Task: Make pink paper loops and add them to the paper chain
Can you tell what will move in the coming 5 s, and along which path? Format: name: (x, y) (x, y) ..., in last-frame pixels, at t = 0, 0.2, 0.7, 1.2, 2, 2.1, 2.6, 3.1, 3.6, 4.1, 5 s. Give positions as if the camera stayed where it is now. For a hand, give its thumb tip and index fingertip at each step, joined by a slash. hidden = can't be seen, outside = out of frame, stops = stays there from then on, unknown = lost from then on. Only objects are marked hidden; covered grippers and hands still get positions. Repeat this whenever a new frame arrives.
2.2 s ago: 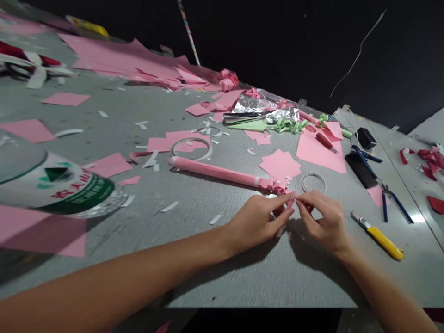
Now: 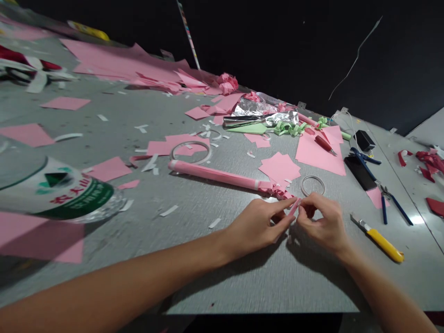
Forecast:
narrow pink paper strip: (289, 215) (289, 215) (289, 214) (290, 213) (288, 212) (288, 213) (289, 208) (291, 209) (291, 209) (298, 197) (297, 222)
left hand: (293, 217)/(303, 203) (293, 216)/(303, 204) (293, 215)/(302, 208) (293, 216)/(302, 203) (295, 213)/(298, 204) (295, 213)/(298, 206) (297, 213)/(295, 209) (296, 214)/(296, 210) (296, 213)/(296, 210) (295, 200)/(292, 200) (292, 205)/(292, 203)
right hand: (303, 209)/(299, 213) (303, 208)/(300, 214) (307, 205)/(305, 211) (312, 199)/(311, 205) (300, 197)/(302, 202) (296, 200)/(296, 204) (293, 209)/(292, 199) (292, 207)/(289, 201) (291, 209)/(287, 200) (306, 198)/(304, 194) (290, 212)/(293, 212)

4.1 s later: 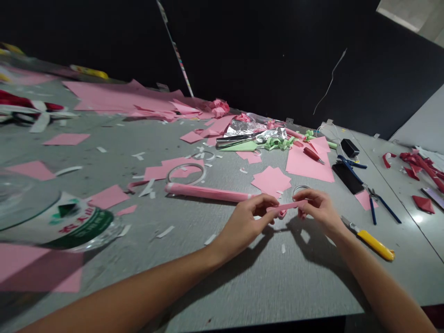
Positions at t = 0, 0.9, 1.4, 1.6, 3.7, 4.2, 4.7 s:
narrow pink paper strip: (287, 206) (287, 229) (285, 229) (284, 230) (289, 227) stops
right hand: (294, 206)/(292, 203) (279, 220)/(283, 221) (279, 219)/(280, 223) (281, 220)/(278, 223) (281, 214)/(282, 218) stops

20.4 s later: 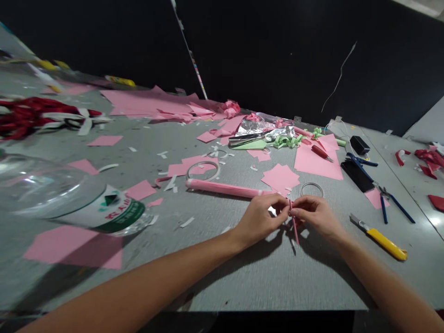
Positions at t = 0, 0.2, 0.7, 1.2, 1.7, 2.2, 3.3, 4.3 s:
narrow pink paper strip: (294, 224) (294, 225) (296, 226) (298, 225) (302, 221) (309, 210) (308, 202) (296, 202)
left hand: (288, 208)/(290, 212) (288, 209)/(289, 214) (287, 210)/(287, 215) (285, 207)/(284, 211) (284, 201)/(281, 204) (293, 242)/(280, 243) (298, 225)/(284, 234) (298, 211)/(290, 220)
right hand: (288, 211)/(290, 210) (288, 211)/(290, 210) (289, 211)/(290, 210) (292, 209)/(292, 209) (296, 206)/(297, 207) (303, 198)/(303, 199) (302, 196)/(298, 204) (298, 198)/(295, 208)

